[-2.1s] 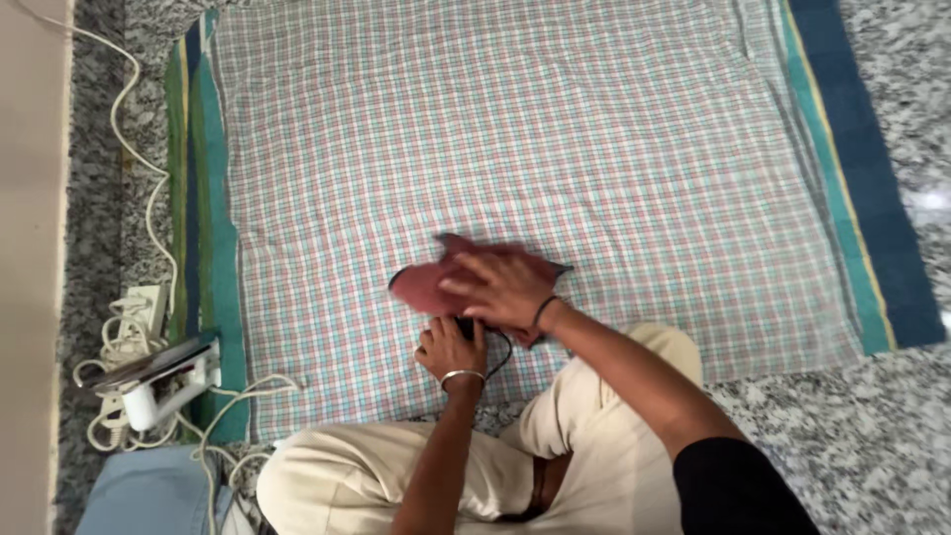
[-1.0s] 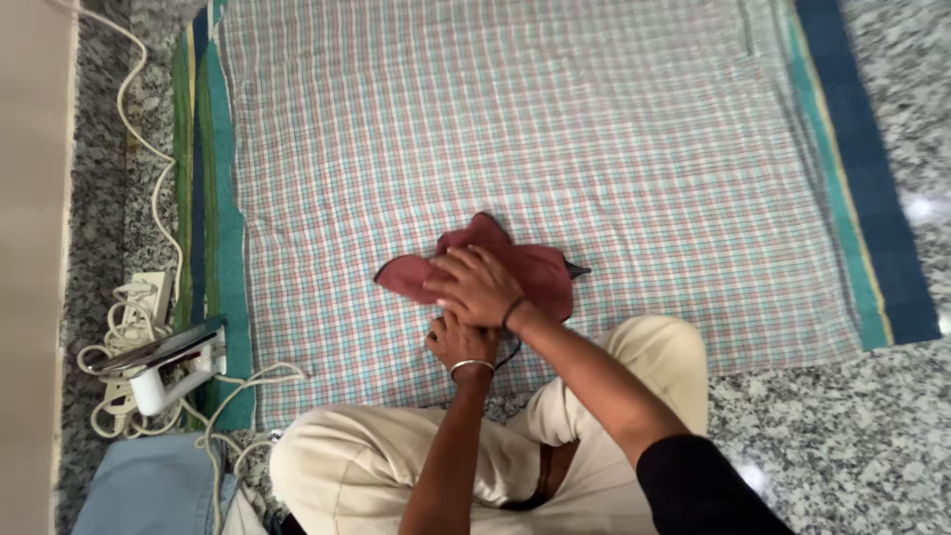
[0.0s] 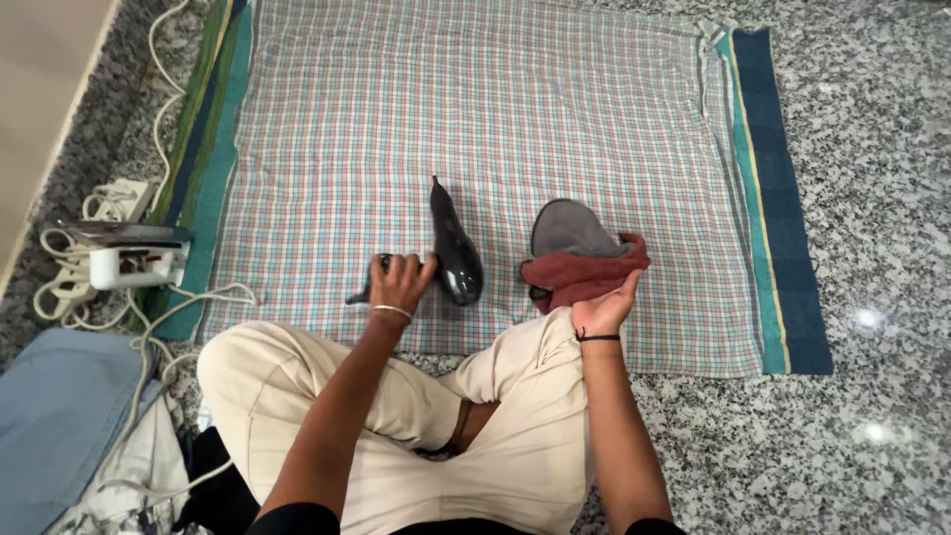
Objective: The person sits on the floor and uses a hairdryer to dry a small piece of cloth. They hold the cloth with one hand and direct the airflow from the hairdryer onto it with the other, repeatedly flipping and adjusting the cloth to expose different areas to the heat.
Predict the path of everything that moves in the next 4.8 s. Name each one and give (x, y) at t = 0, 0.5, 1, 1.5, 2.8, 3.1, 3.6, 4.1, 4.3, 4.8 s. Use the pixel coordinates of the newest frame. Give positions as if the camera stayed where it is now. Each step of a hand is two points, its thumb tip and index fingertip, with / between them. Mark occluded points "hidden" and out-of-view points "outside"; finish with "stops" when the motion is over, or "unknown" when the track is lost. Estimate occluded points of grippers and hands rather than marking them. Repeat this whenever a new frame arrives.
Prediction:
black hair dryer: (456, 260) (445, 253) (474, 298) (479, 289) (466, 252) (450, 229) (456, 234) (462, 240) (464, 247) (470, 265)
maroon and grey cloth: (580, 262) (486, 265) (446, 249) (442, 220) (483, 298) (465, 283) (468, 280) (472, 296) (464, 291) (460, 277)
black hair dryer nozzle: (438, 193) (429, 200) hidden hidden (445, 206) (441, 210) (444, 211) stops
left hand: (417, 274)/(426, 249) (450, 307)/(437, 265) (454, 316)/(450, 293) (461, 320)/(455, 297) (461, 316)/(450, 298) (460, 316)/(449, 295) (455, 309)/(450, 298) (461, 315)/(452, 284) (459, 311)/(448, 288) (457, 314)/(445, 303)
right hand: (643, 272)/(626, 243) (514, 283)/(495, 265) (436, 234)/(432, 214) (436, 200)/(450, 210) (484, 328)/(471, 302) (449, 276)/(442, 247) (441, 222)/(434, 207) (456, 305)/(458, 279) (438, 250)/(437, 219) (434, 231)/(431, 198)

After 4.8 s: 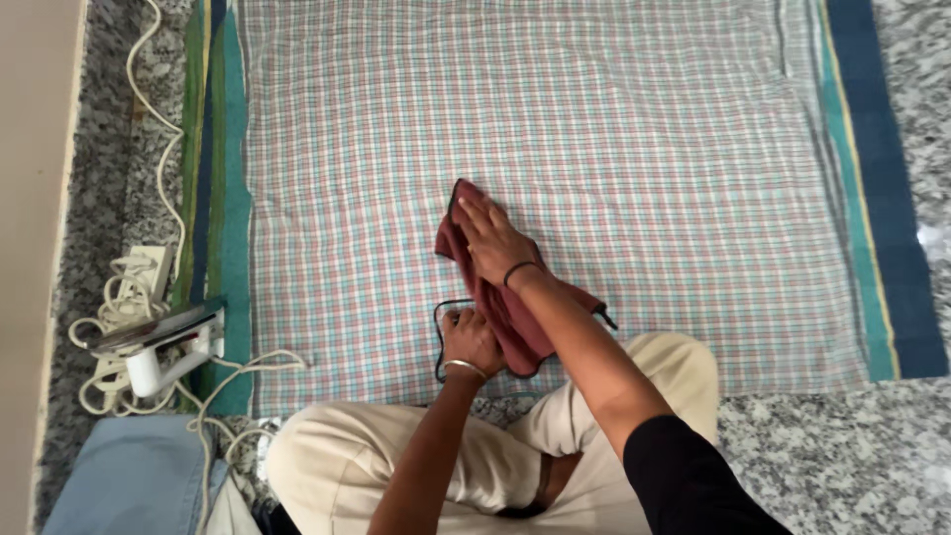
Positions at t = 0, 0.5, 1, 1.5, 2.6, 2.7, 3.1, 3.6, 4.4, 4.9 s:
black hair dryer: (516, 283) (527, 306) (532, 307) (534, 319) (534, 315) (537, 316) (534, 321) (536, 304) (543, 303) (546, 304)
maroon and grey cloth: (502, 290) (595, 324) (656, 283) stops
black hair dryer nozzle: (484, 228) (486, 233) (488, 224) (484, 229) (496, 216) (497, 218) (493, 219) (493, 220) (489, 212) (496, 202)
left hand: (509, 338)/(493, 327) (515, 349)/(499, 324) (517, 347)/(502, 319) (522, 345)/(507, 319) (523, 343)/(507, 320) (523, 344)/(507, 320) (523, 344)/(507, 321) (521, 346)/(506, 320) (525, 340)/(515, 320) (526, 337)/(518, 324)
right hand: (468, 246)/(459, 209) (632, 298)/(617, 288) (480, 241)/(500, 210) (483, 244)/(485, 208) (487, 216)/(499, 225) (490, 215)/(501, 224) (487, 218)/(503, 226) (611, 285)/(628, 277) (491, 215)/(500, 183) (484, 218)/(491, 190)

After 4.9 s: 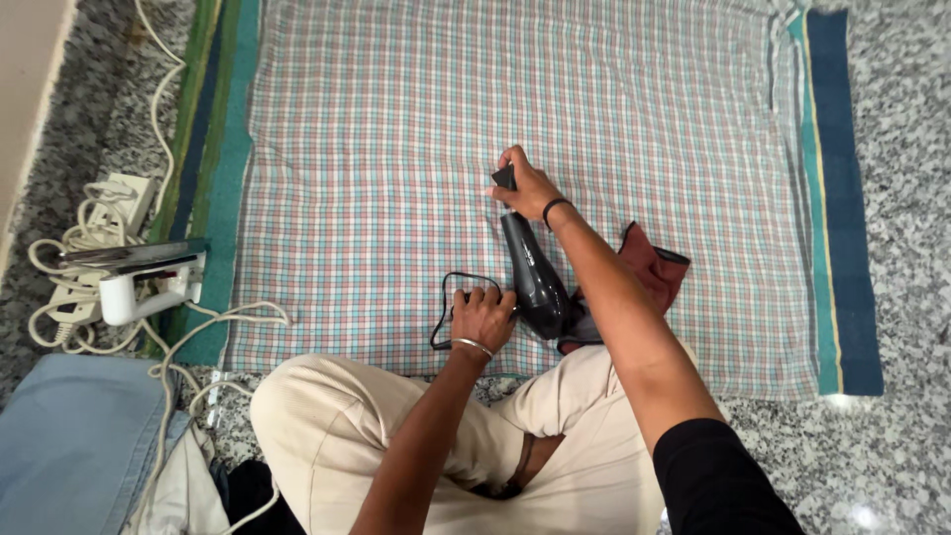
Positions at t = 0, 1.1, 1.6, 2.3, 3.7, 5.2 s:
black hair dryer: (536, 285) (537, 312) (538, 315) (523, 301) (507, 325) (521, 285)
maroon and grey cloth: (646, 273) (646, 273) (646, 273) (633, 286) (545, 310) (657, 334)
black hair dryer nozzle: (504, 178) (523, 227) (525, 230) (503, 218) hidden (566, 222)
left hand: (512, 316)/(507, 301) (516, 341)/(508, 313) (516, 339)/(509, 315) (501, 335)/(493, 313) (499, 332)/(495, 319) (505, 320)/(499, 292)
right hand: (490, 192)/(501, 167) (495, 257)/(512, 203) (512, 253)/(517, 216) (594, 288)/(609, 276) (536, 339)/(533, 297) (691, 349)/(685, 312)

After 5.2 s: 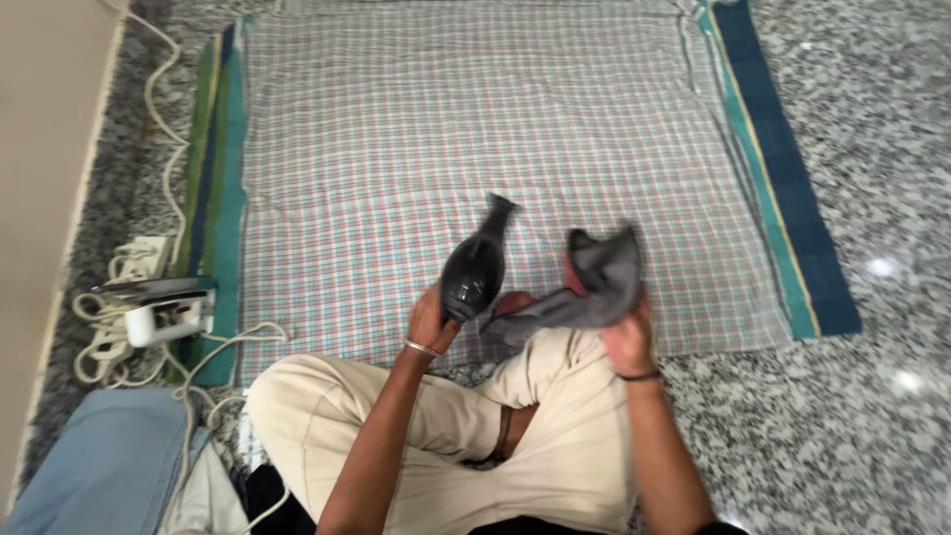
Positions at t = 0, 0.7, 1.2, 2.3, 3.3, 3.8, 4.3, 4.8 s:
black hair dryer: (474, 272) (438, 272) (426, 265) (443, 260) (444, 261) (424, 292) (408, 268) (406, 266)
maroon and grey cloth: (591, 285) (528, 257) (492, 247) (620, 233) (612, 231) (442, 258) (422, 253) (429, 283)
black hair dryer nozzle: (501, 210) hidden hidden (520, 241) (515, 240) (514, 236) (513, 233) (486, 231)
left hand: (465, 305)/(457, 282) (473, 316)/(450, 294) (466, 304)/(445, 287) (461, 306)/(435, 290) (462, 307)/(435, 290) (464, 310)/(432, 288) (458, 302)/(428, 295) (401, 281)/(443, 267)
right hand: (627, 294)/(617, 264) (465, 281)/(450, 255) (474, 269)/(466, 233) (522, 235)/(524, 234) (571, 245)/(596, 220) (454, 249)/(455, 220) (433, 265)/(429, 228) (432, 316)/(428, 285)

